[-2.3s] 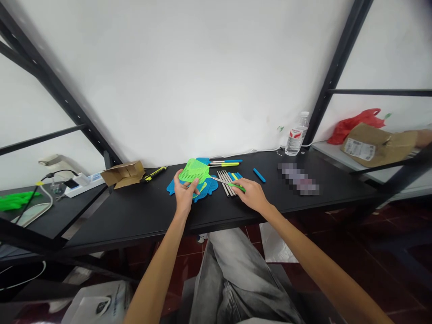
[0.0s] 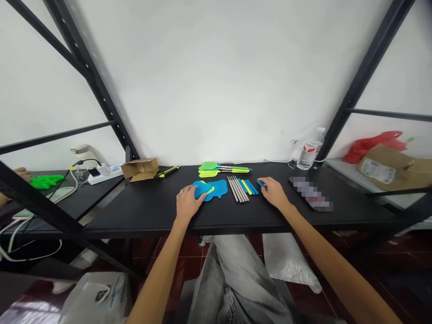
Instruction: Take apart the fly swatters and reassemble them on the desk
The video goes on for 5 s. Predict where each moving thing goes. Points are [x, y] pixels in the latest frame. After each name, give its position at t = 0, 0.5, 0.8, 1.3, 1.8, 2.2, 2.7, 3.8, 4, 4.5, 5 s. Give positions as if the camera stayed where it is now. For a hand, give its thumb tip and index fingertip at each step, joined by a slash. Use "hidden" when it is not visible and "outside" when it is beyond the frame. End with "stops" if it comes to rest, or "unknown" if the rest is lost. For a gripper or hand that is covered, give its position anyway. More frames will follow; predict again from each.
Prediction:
blue swatter handle: [261, 184] [264, 182] [266, 181] [267, 183] [248, 191] stops
metal swatter rod: [232, 189] [232, 189] [230, 184] [222, 173] [220, 183] [221, 184] [223, 186] [230, 185] stops
left hand: [204, 193]/[198, 187] [234, 190]/[228, 194] [229, 194]/[227, 194] [230, 180]/[226, 181] [233, 185]/[228, 185] [234, 186]/[230, 186] [241, 192]/[237, 190] [232, 184]/[230, 185] stops
right hand: [264, 187]/[257, 180] [270, 184]/[261, 178] [271, 183]/[263, 178] [264, 182]/[261, 179] [246, 194]/[244, 190] stops

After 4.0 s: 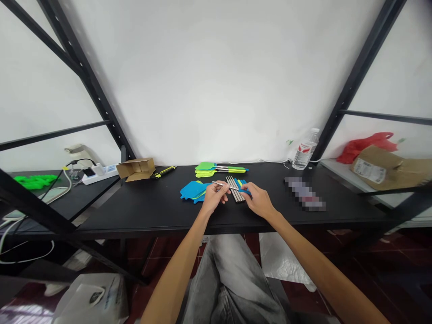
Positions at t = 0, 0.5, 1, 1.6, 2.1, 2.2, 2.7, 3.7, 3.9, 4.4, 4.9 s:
blue swatter head: [192, 189] [192, 189] [192, 189] [192, 189] [192, 189] [192, 189] [197, 189] [203, 174] [201, 174] stops
left hand: [229, 185]/[228, 186] [229, 185]/[228, 187] [227, 184]/[227, 186] [220, 180]/[221, 183] [223, 183]/[224, 183] [219, 184]/[216, 182] [201, 195]/[191, 183] [202, 177]/[186, 169] [201, 178]/[188, 171] stops

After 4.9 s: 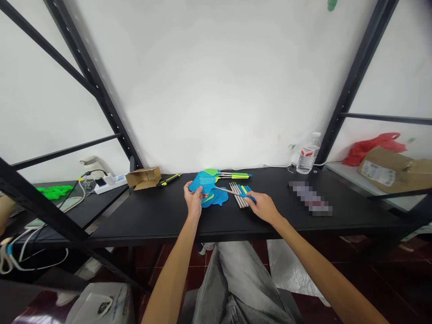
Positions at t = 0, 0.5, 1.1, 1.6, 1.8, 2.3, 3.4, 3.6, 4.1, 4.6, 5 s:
blue swatter handle: [246, 196] [248, 197] [250, 198] [250, 198] [246, 195] [244, 192] [246, 190] [245, 190] [241, 173] [239, 175] [240, 180]
metal swatter rod: [227, 190] [230, 190] [233, 191] [233, 191] [229, 189] [225, 187] [227, 185] [226, 186] [224, 172] [224, 174] [225, 177]
blue swatter head: [203, 183] [205, 180] [209, 178] [209, 180] [205, 180] [199, 181] [200, 180] [201, 181] [202, 168] [208, 175] [207, 173]
left hand: [203, 185]/[193, 181] [205, 186]/[195, 180] [209, 186]/[199, 179] [210, 187]/[199, 179] [205, 185]/[194, 180] [199, 185]/[188, 182] [200, 185]/[187, 179] [201, 186]/[187, 179] [205, 188]/[193, 179] [212, 195]/[218, 194] [219, 199]/[221, 197]
right hand: [246, 198]/[246, 198] [247, 198]/[245, 197] [248, 197]/[247, 202] [247, 197]/[247, 202] [246, 197]/[245, 195] [254, 190]/[252, 189] [250, 194]/[247, 191] [251, 193]/[248, 191] [245, 173]/[244, 172] [245, 174]/[243, 172] [248, 185]/[246, 184]

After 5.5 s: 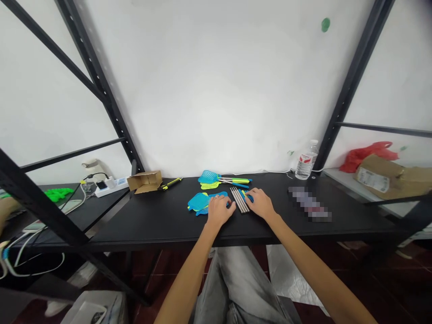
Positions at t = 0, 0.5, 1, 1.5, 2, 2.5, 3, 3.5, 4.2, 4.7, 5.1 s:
metal swatter rod: [236, 200] [233, 198] [232, 197] [232, 197] [227, 186] [211, 190] [211, 189] [211, 189] [218, 190] [222, 191] [223, 191]
left hand: [233, 202]/[230, 205] [235, 202]/[232, 206] [234, 202]/[230, 206] [234, 203]/[230, 207] [230, 194]/[231, 202] [223, 188]/[225, 190] [221, 185]/[224, 189] [224, 186]/[226, 190] [225, 186]/[229, 189] stops

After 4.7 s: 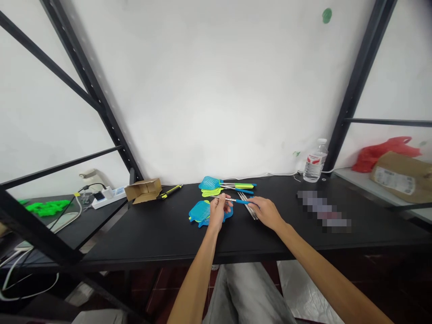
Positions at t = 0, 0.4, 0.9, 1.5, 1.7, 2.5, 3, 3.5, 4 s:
metal swatter rod: [224, 199] [226, 199] [228, 200] [235, 194] [235, 193] [236, 196] [234, 198] stops
blue swatter handle: [244, 202] [244, 202] [247, 207] [252, 201] stops
blue swatter head: [200, 211] [200, 211] [200, 211] [208, 210] [207, 210] [208, 187] stops
left hand: [224, 193]/[230, 198] [226, 194]/[233, 198] [231, 196]/[238, 201] [212, 215]/[205, 206] [208, 217]/[201, 213] [212, 192]/[195, 187] [211, 196]/[196, 189] stops
right hand: [250, 203]/[246, 202] [249, 202]/[245, 205] [246, 206]/[244, 210] [250, 200]/[247, 202] [250, 200]/[247, 202] [250, 201]/[249, 202] [249, 203]/[248, 203] [254, 205]/[249, 202] [259, 207]/[252, 202]

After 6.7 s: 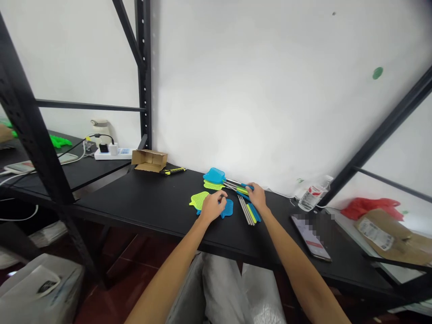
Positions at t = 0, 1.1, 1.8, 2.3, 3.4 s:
blue swatter handle: [247, 187] [247, 196] stops
yellow-handled swatter rod: [248, 211] [250, 209] [248, 207] [255, 198] [255, 200]
left hand: [224, 199]/[227, 198] [230, 208]/[231, 204] [233, 213]/[231, 207] [234, 207]/[234, 199] [227, 193]/[226, 196]
right hand: [248, 187]/[246, 186] [254, 214]/[252, 211] [252, 217]/[254, 219] [257, 209]/[254, 209] [266, 207]/[261, 201]

